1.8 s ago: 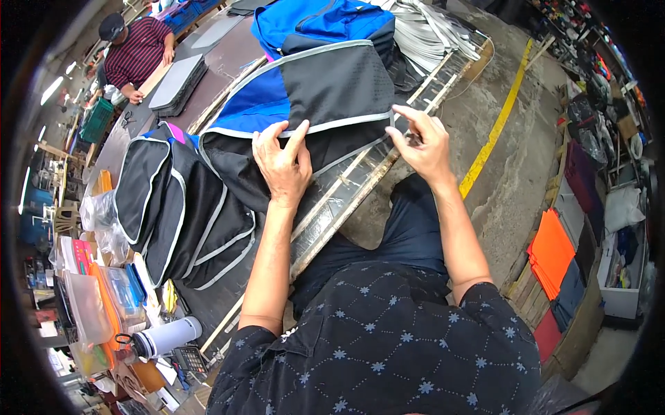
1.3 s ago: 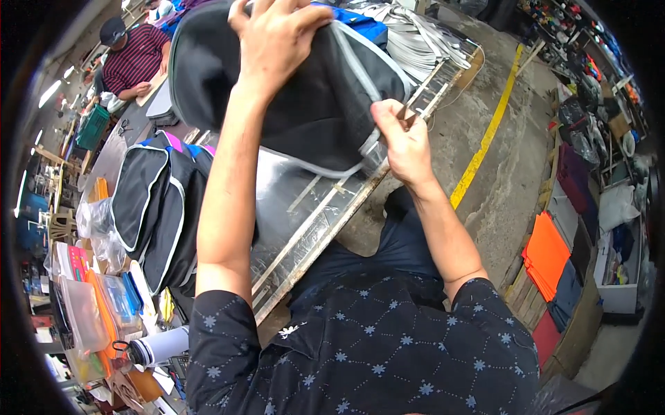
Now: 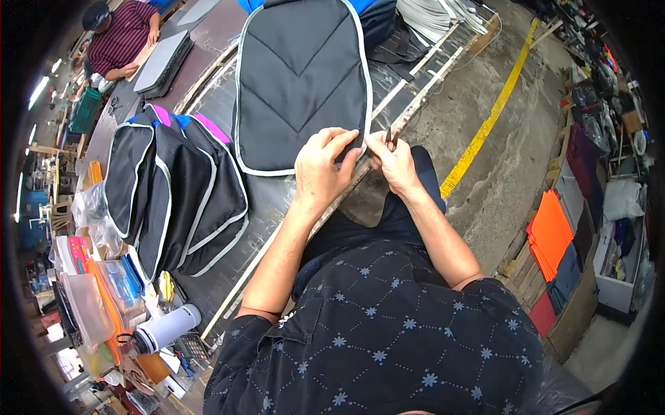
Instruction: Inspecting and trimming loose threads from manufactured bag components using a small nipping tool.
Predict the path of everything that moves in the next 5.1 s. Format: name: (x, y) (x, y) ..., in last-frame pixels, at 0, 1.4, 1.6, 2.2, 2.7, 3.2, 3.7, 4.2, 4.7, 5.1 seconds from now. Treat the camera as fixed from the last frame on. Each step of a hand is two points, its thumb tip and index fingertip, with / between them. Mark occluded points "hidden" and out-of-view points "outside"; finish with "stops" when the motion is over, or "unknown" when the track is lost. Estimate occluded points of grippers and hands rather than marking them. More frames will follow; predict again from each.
black and blue bag with grey piping and chevron-stitched panel: (302, 83) (301, 88) (301, 88) (300, 88) (297, 90) (309, 107) stops
small metal thread nippers: (391, 138) (376, 168) (378, 164) (396, 152) (372, 78) (392, 122) (392, 127) (392, 129) (389, 130) (399, 137)
left hand: (356, 150)/(353, 134) (350, 162)/(347, 159) (354, 166)/(351, 162) (357, 172)/(354, 162) (321, 188)/(327, 179) (314, 213)/(322, 205) (328, 213)/(331, 205) (363, 138)/(359, 125) (361, 126)/(358, 125) (359, 125)/(360, 128)
right hand: (368, 136)/(365, 143) (373, 173)/(375, 155) (375, 170)/(377, 151) (378, 147)/(386, 131) (357, 74)/(357, 90) (370, 125)/(366, 126) (372, 124)/(368, 127) (372, 130)/(367, 129) (370, 130)/(367, 130) (383, 135)/(393, 117)

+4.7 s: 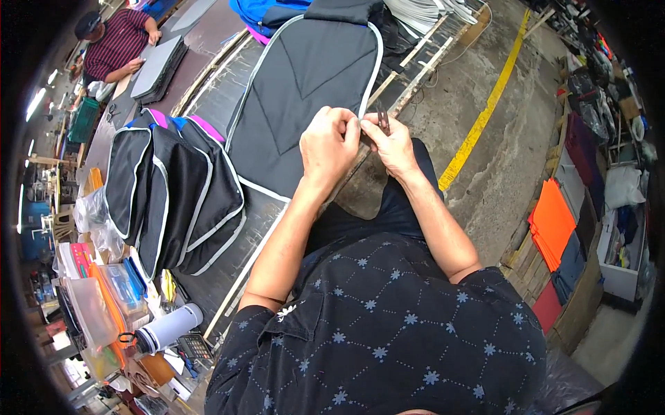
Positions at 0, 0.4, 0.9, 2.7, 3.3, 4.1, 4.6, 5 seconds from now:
small metal thread nippers: (382, 120) (391, 126) (376, 126) (374, 131) (385, 112) (387, 121) stops
left hand: (354, 118)/(350, 117) (352, 117)/(353, 120) (355, 118)/(355, 123) (358, 122)/(358, 126) (385, 174)/(369, 183) (364, 110)/(362, 109) (363, 116)/(363, 116) (362, 115)/(363, 115)
right hand: (363, 122)/(361, 122) (375, 125)/(385, 107) (369, 132)/(374, 119) (371, 133)/(376, 128) (377, 116)/(380, 110) (368, 120)/(368, 119) (389, 125)/(395, 106) (385, 126)/(390, 110)

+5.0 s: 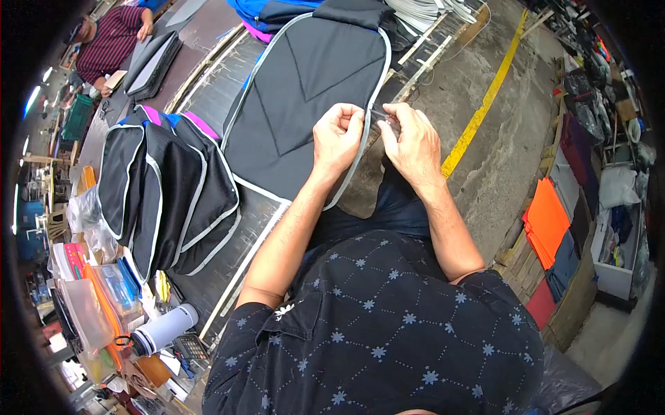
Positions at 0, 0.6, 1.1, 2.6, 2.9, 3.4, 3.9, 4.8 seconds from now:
black and blue bag with grey piping and chevron-stitched panel: (308, 104) (307, 103) (308, 104) (307, 106) (312, 106) (321, 89) (298, 103) (298, 102)
small metal thread nippers: (389, 120) (381, 121) (396, 110) (388, 114) (395, 115) (428, 97) (418, 103) (400, 113)
left hand: (359, 113)/(359, 113) (361, 115)/(362, 115) (358, 113)/(358, 113) (382, 179)/(381, 140) (325, 123)/(322, 106) (233, 92)/(243, 98) (252, 131)/(262, 136) (318, 177)/(321, 185)
right hand: (383, 124)/(388, 108) (377, 125)/(381, 113) (384, 111)/(389, 105) (376, 112)/(377, 118) (377, 118)/(378, 116) (404, 100)/(410, 77) (382, 110)/(386, 126) (375, 108)/(388, 118)

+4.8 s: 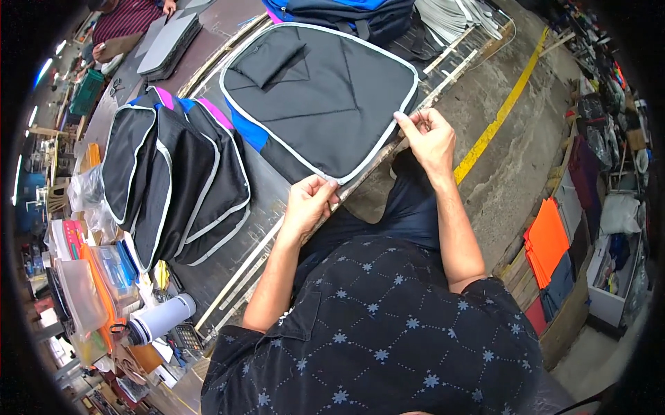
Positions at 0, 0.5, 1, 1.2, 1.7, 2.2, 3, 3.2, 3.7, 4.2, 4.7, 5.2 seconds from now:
black and blue bag with grey piping and chevron-stitched panel: (320, 100) (319, 99) (336, 119) (339, 118) (376, 119) (374, 120) (354, 114) (349, 111) (357, 112) (376, 110) stops
small metal thread nippers: (423, 123) (428, 142) (431, 159) (433, 165) (485, 145) (463, 127) (477, 140) (474, 140) (468, 139) (425, 87) (318, 164) (325, 159)
left hand: (334, 179)/(336, 187) (334, 180)/(337, 187) (395, 221)/(394, 223) (342, 133)/(336, 117) (256, 117)/(255, 111) (275, 131)/(265, 109) (246, 132)/(259, 122) (249, 141)/(259, 133) (252, 123)/(257, 130) (281, 148)/(291, 154) (285, 151)/(298, 165) (304, 169)/(300, 160)
right hand: (398, 115)/(410, 127) (494, 143)/(496, 151) (446, 153)/(442, 159) (414, 166)/(423, 173) (470, 137)/(476, 138) (450, 119)/(458, 113) (460, 132)/(459, 127) (437, 108)/(445, 102) (442, 127)/(457, 136) (413, 92)/(422, 79) (312, 167)/(309, 157) (312, 159)/(318, 158)

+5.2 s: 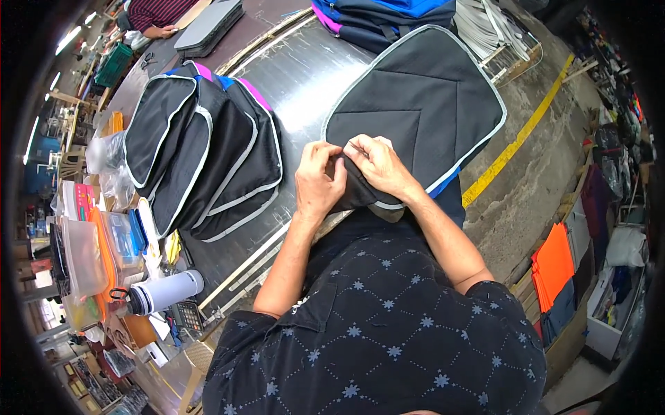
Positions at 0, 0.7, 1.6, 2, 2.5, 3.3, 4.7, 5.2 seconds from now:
small metal thread nippers: (359, 151) (368, 149) (367, 162) (357, 166) (362, 161) (354, 166) (374, 159) (455, 187)
left hand: (338, 158)/(336, 148) (335, 159)/(330, 152) (336, 160)/(330, 156) (325, 156)/(326, 159) (332, 157)/(328, 143) (325, 156)/(323, 155) (322, 154)/(319, 159) (349, 170)/(346, 181)
right hand: (347, 150)/(352, 150) (364, 153)/(364, 142) (356, 162)/(362, 149) (349, 165)/(353, 158) (353, 161)/(357, 153) (347, 166)/(351, 159) (360, 156)/(366, 146) (437, 176)/(446, 183)

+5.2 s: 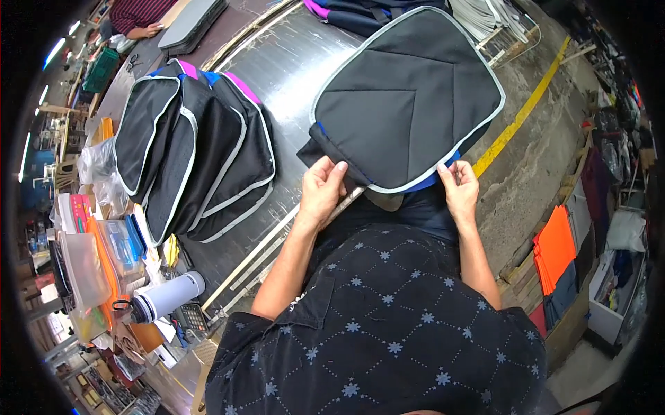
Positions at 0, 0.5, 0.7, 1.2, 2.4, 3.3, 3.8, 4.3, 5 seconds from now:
black and blue bag with grey piping and chevron-stitched panel: (407, 101) (390, 91) (392, 94) (392, 95) (394, 96) (387, 98) (387, 98) (392, 95) (371, 90)
small metal thread nippers: (455, 174) (410, 131) (399, 153) (374, 163) (373, 164) (493, 132) (485, 141) (483, 147) (450, 153)
left hand: (344, 161)/(343, 172) (318, 142)/(317, 143) (331, 151)/(325, 146) (335, 151)/(322, 136) (343, 155)/(326, 139) (297, 148)/(283, 135) (383, 191)/(375, 150) (402, 161)/(414, 146) (382, 147)/(383, 136)
right hand: (436, 164)/(446, 170) (399, 136)/(413, 121) (379, 151)/(387, 137) (357, 158)/(367, 154) (359, 160)/(373, 156) (475, 119)/(485, 137) (468, 132)/(480, 140) (457, 137)/(469, 141) (419, 146)/(433, 148)

